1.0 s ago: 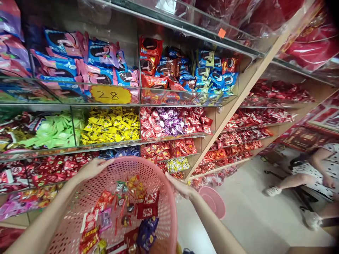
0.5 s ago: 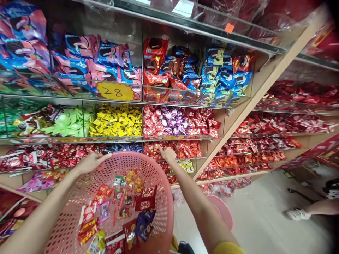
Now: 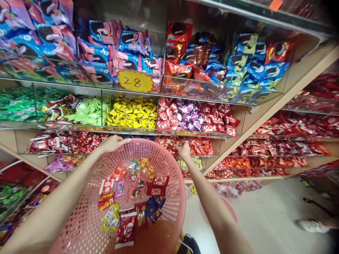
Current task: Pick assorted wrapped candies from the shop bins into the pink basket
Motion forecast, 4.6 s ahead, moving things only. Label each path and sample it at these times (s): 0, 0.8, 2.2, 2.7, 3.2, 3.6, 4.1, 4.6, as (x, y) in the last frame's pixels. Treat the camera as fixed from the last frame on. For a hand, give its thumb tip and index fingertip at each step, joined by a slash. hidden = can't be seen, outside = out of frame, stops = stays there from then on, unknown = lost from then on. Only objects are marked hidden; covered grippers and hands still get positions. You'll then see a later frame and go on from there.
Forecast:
pink perforated plastic basket: (126, 199) (129, 201) (128, 191) (128, 191) (128, 192) (129, 192) (129, 197) (127, 206)
red candy packet: hidden (146, 194) (166, 157) hidden hidden hidden hidden hidden
dark red candy packet with gold print: hidden hidden hidden hidden hidden (188, 150) (184, 162) (153, 189)

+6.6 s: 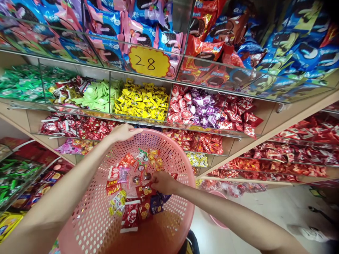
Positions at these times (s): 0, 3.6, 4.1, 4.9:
pink perforated plastic basket: (132, 194) hidden (119, 185) (124, 197)
dark red candy packet with gold print: (145, 190) hidden (133, 193) (138, 193)
right hand: (154, 187)/(153, 189) (175, 147)/(174, 155) (178, 142)/(179, 149) (197, 151)/(196, 150)

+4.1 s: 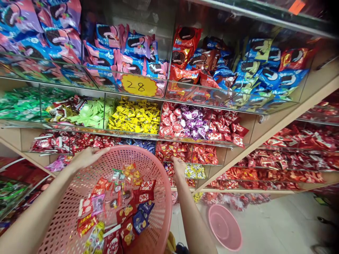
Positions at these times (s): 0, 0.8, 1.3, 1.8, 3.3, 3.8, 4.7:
pink perforated plastic basket: (111, 205) (116, 218) (119, 223) (117, 224) (119, 219) (120, 221) (119, 218)
dark red candy packet with gold print: (126, 212) (131, 212) (132, 215) (132, 218) (134, 212) stops
left hand: (110, 150)/(103, 153) (119, 147)/(109, 158) (126, 146)/(115, 156) (126, 147)/(115, 155) (129, 144)/(117, 153) stops
right hand: (172, 155)/(174, 161) (188, 165)/(187, 164) (130, 190)/(133, 193) (122, 210)/(123, 208) (118, 201)/(118, 200) (119, 201)/(118, 197) (120, 199)/(121, 183)

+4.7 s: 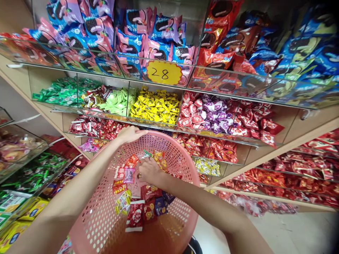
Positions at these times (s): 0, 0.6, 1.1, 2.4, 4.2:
pink perforated plastic basket: (138, 194) (139, 194) (138, 193) (142, 185) (103, 198)
dark red candy packet with gold print: (151, 190) (152, 190) (153, 189) (156, 187) (110, 203)
left hand: (148, 131)/(137, 138) (149, 131)/(139, 138) (150, 131)/(139, 138) (153, 131)/(143, 137) (100, 144)/(92, 155)
right hand: (138, 179)/(139, 166) (152, 182)/(152, 171) (150, 176)/(149, 171) (177, 187)/(173, 186) (113, 229)/(106, 204)

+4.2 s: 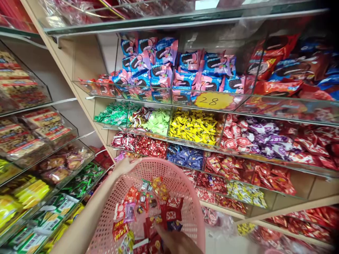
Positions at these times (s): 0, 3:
pink perforated plastic basket: (146, 215) (208, 232)
dark red candy packet with gold print: (153, 222) outside
left hand: (142, 159)/(134, 168) (217, 170)/(203, 173)
right hand: outside/(152, 224) outside

